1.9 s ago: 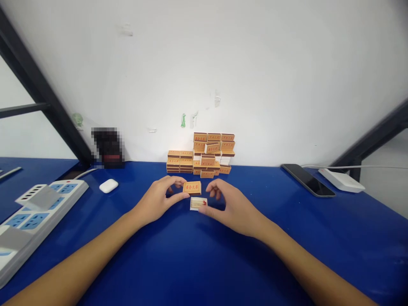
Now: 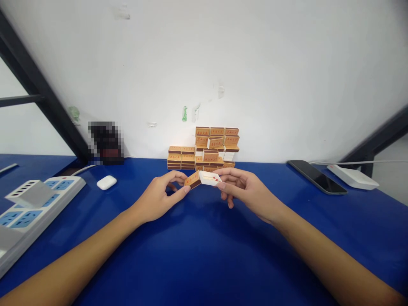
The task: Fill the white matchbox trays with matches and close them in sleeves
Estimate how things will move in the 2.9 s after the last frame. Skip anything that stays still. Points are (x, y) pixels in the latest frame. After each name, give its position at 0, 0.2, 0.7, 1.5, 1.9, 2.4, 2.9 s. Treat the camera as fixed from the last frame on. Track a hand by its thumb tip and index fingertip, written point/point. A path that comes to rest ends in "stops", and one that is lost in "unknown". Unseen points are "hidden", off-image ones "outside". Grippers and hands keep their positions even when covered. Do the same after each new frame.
orange matchbox sleeve: (193, 179) (192, 178) (194, 178) (193, 182) (194, 181) (199, 185) (195, 180)
left hand: (190, 188)/(190, 181) (190, 185)/(189, 179) (189, 183)/(189, 175) (187, 185)/(188, 175) (187, 183)/(187, 175) (192, 188)/(193, 178) (192, 185)/(192, 173)
right hand: (217, 184)/(212, 177) (218, 182)/(214, 175) (218, 183)/(215, 177) (216, 189)/(215, 182) (214, 188)/(214, 181) (205, 194)/(202, 179) (200, 207)/(202, 176)

